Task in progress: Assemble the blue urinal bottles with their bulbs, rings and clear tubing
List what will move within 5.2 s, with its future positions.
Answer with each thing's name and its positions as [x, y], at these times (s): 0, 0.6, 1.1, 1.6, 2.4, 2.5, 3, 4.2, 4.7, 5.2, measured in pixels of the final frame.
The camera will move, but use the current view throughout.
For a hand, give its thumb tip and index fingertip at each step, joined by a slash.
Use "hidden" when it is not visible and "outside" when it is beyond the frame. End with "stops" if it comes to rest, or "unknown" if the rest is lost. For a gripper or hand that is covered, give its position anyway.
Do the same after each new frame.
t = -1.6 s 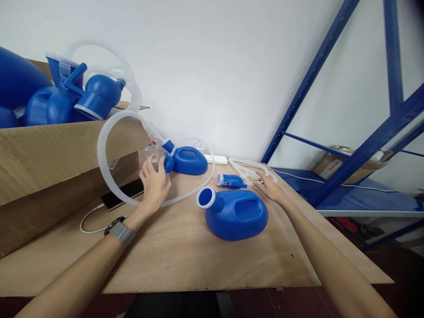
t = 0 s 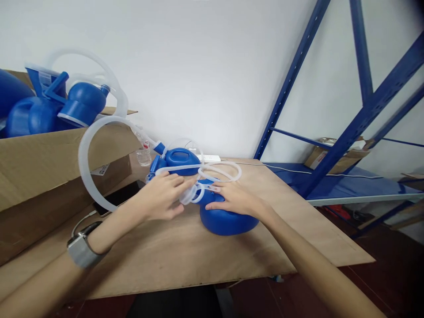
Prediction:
blue urinal bottle: [229, 214] [235, 221] [237, 226] [241, 223] stops
clear tubing with white cap: [215, 169] [224, 171] [230, 174] [227, 174] [226, 174] stops
left hand: [181, 202]/[198, 180] [211, 209]/[204, 179] [208, 208]/[207, 180] [216, 206]/[222, 189] [218, 205]/[218, 195] [218, 205]/[222, 194] [218, 206]/[213, 198] stops
right hand: [206, 207]/[206, 192] [206, 207]/[210, 199] [207, 207]/[213, 201] [220, 200]/[211, 186] [218, 197]/[216, 198] [217, 198]/[215, 197] [218, 199]/[219, 198] [220, 203]/[217, 198] [221, 197]/[224, 202] [219, 197]/[223, 201]

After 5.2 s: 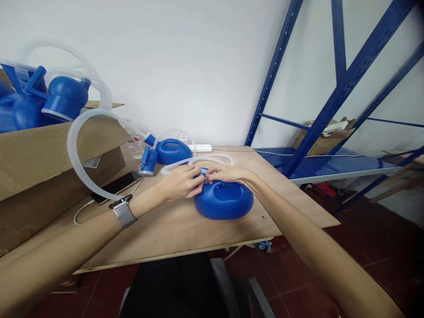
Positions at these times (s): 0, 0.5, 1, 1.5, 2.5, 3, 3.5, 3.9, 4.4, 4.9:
blue urinal bottle: [224, 199] [227, 199] [234, 200] [245, 205] [249, 199] [256, 181] [245, 179] [243, 161] [239, 150] [228, 147]
clear tubing with white cap: [207, 159] [209, 157] [210, 156] [211, 156] [205, 160] [219, 136] stops
blue funnel bulb with white ring: hidden hidden hidden hidden [195, 180] [208, 176] [217, 162] [218, 147] stops
left hand: [203, 184]/[202, 180] [204, 176]/[203, 177] [204, 176]/[197, 179] [202, 176]/[195, 178] [174, 183]/[179, 167] [199, 182]/[196, 168] [217, 166]/[214, 162] [213, 173]/[213, 173] [160, 222]/[172, 202] [117, 198]/[110, 184]
right hand: [205, 179]/[209, 183] [204, 180]/[208, 183] [205, 181]/[207, 183] [204, 180]/[206, 183] [224, 175]/[225, 174] [254, 161]/[263, 155] [252, 196]/[258, 178] [245, 177]/[255, 162] [241, 159]/[252, 149] [206, 174]/[204, 163]

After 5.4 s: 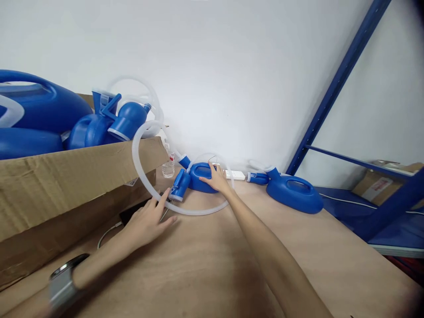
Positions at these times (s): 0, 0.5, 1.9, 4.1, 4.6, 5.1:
blue urinal bottle: [204, 178] [253, 212] [288, 202] stops
blue funnel bulb with white ring: [180, 185] [215, 200] [249, 184] stops
long looped clear tubing: [149, 187] [204, 208] [244, 214] stops
left hand: [173, 214]/[166, 188] [210, 213]/[206, 189] [155, 213]/[152, 192] [157, 217]/[152, 200] [160, 211]/[154, 199] [161, 216]/[164, 204]
right hand: [199, 177]/[209, 162] [246, 206]/[256, 186] [224, 225]/[220, 217] [230, 229]/[224, 219] stops

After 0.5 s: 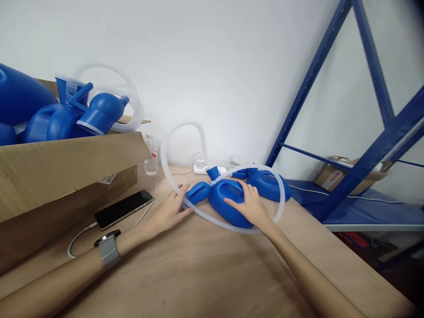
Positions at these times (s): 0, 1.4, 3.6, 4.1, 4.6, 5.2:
blue urinal bottle: [233, 202] [262, 193] stops
blue funnel bulb with white ring: [197, 193] [230, 177] stops
long looped clear tubing: [185, 201] [226, 206] stops
left hand: [192, 206]/[189, 184] [136, 209]/[133, 189] [138, 214]/[133, 197] [141, 207]/[135, 196] [142, 212]/[145, 200] [141, 218]/[145, 211]
right hand: [226, 197]/[236, 179] [205, 216]/[202, 209] [211, 219]/[206, 211] stops

